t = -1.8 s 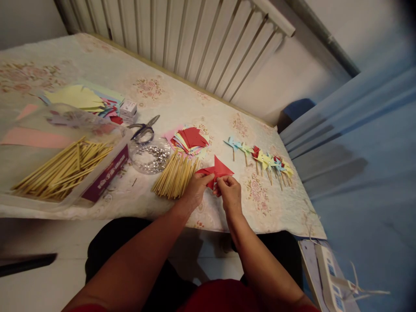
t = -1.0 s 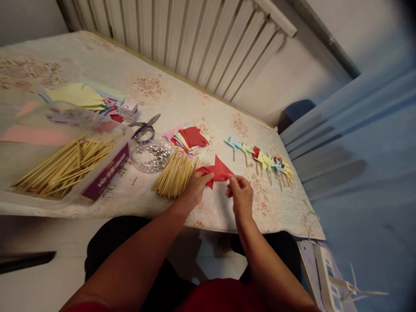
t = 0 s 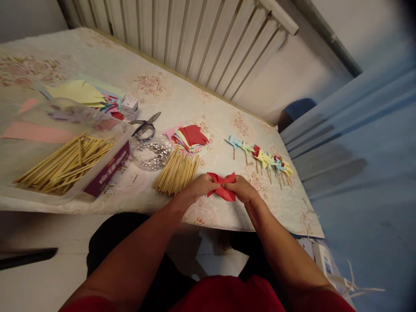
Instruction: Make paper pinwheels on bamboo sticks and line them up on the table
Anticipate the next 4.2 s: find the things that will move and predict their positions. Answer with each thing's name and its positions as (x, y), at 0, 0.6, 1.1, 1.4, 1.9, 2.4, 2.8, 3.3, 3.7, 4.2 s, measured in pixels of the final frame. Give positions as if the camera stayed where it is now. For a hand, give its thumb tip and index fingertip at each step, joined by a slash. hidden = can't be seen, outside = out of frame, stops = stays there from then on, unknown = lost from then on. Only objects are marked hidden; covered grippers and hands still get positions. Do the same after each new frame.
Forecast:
red paper pinwheel: (222, 185) (223, 175) (219, 173) stops
left hand: (221, 188)/(219, 188) (214, 167)/(218, 172) (220, 173)/(218, 175) (218, 174)/(216, 175) (216, 173)/(215, 175) (216, 173)/(216, 174) (215, 171)/(212, 175) (216, 172)/(211, 178) (217, 172)/(214, 179) (219, 173)/(216, 181)
right hand: (222, 186)/(224, 186) (226, 176)/(227, 177) (220, 173)/(221, 176) (217, 174)/(218, 177) (217, 173)/(218, 175) (218, 173)/(219, 175) (228, 186)/(228, 179) (220, 181)/(219, 181) (222, 177)/(220, 181) (222, 177)/(221, 182)

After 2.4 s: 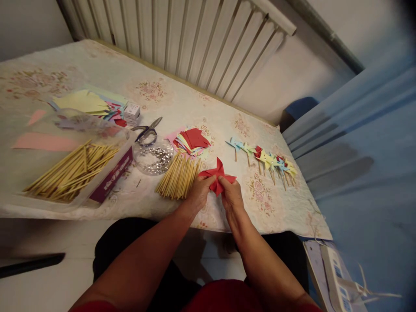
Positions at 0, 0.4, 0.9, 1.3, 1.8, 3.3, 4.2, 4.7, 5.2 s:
right hand: (221, 176)/(221, 178) (230, 189)/(231, 181) (223, 184)/(221, 184) (224, 179)/(223, 184) (224, 180)/(223, 185) stops

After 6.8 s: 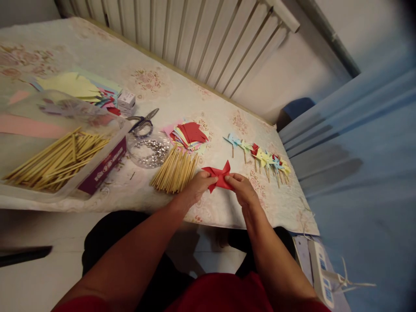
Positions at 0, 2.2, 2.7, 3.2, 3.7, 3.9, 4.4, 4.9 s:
right hand: (226, 176)/(225, 178) (149, 153)/(148, 154) (208, 144)/(210, 146) (227, 189)/(228, 193) (227, 193)/(222, 194) stops

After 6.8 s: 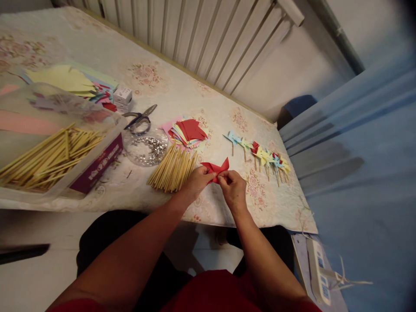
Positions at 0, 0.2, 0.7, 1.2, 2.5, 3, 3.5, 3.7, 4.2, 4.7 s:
left hand: (217, 174)/(216, 175) (218, 174)/(216, 175) (217, 175)/(214, 176) (214, 176)/(211, 179) stops

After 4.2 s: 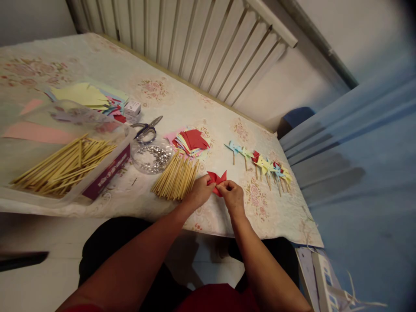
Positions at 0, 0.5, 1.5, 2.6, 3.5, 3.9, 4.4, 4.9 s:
red paper pinwheel: (217, 183) (219, 183) (221, 185) (234, 208) (259, 210) stops
left hand: (213, 184)/(210, 187) (215, 184)/(212, 187) (216, 186)/(217, 186) (225, 207)/(222, 210) (195, 204)/(194, 203) (191, 200)/(190, 196) (190, 200)/(190, 195) (193, 207)/(193, 201)
right hand: (218, 185)/(219, 187) (218, 185)/(219, 184) (218, 187)/(219, 185) (234, 208)/(232, 207) (260, 212)/(261, 208) stops

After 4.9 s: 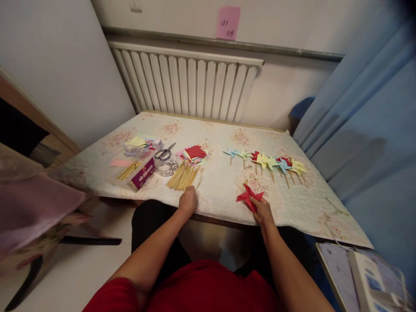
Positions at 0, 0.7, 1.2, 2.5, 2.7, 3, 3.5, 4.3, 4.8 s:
bamboo stick: (198, 185) (200, 182) (198, 182) (213, 192) (211, 195) (210, 199) (211, 197) stops
left hand: (192, 195)/(194, 192) (196, 190)/(197, 188) (195, 191)/(194, 189) (217, 195)/(216, 190) (216, 192)/(216, 188) (217, 193)/(215, 189) (217, 196)/(216, 187) (216, 194)/(215, 188) (214, 191)/(210, 189)

